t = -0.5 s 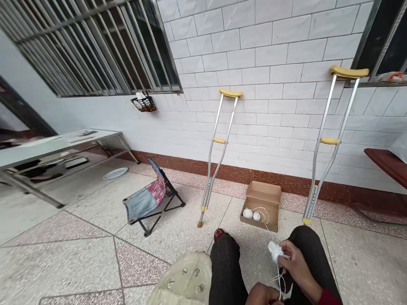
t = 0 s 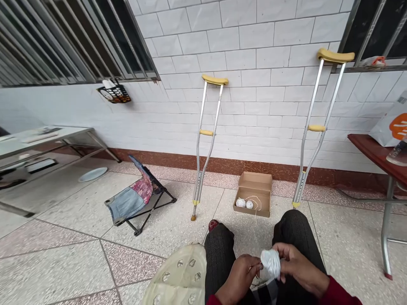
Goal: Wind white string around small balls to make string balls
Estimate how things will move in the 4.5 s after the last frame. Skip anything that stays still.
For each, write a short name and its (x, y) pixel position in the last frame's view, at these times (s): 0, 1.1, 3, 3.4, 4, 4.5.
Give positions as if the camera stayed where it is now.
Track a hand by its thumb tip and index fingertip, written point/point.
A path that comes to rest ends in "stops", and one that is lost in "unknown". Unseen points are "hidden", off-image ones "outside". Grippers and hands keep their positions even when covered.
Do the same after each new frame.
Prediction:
white string ball: (270, 263) (269, 234) (267, 253) (266, 238) (276, 276) (269, 271)
left hand: (264, 263)/(263, 279) (274, 277)/(271, 296) (264, 270)/(260, 286) (266, 277)/(262, 288) (262, 259)/(260, 274) (264, 267)/(261, 279)
right hand: (272, 267)/(271, 261) (271, 243)/(270, 233) (267, 256)/(269, 253) (267, 241)/(268, 238) (277, 282)/(274, 270) (271, 274)/(269, 264)

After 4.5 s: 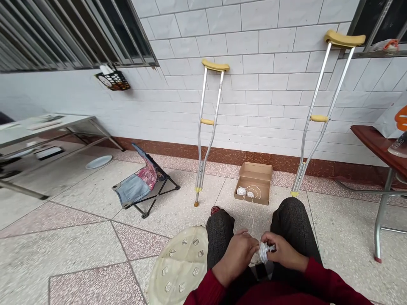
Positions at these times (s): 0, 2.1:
white string ball: (264, 251) (262, 242)
right hand: (265, 254)/(264, 245) (263, 240)/(264, 235)

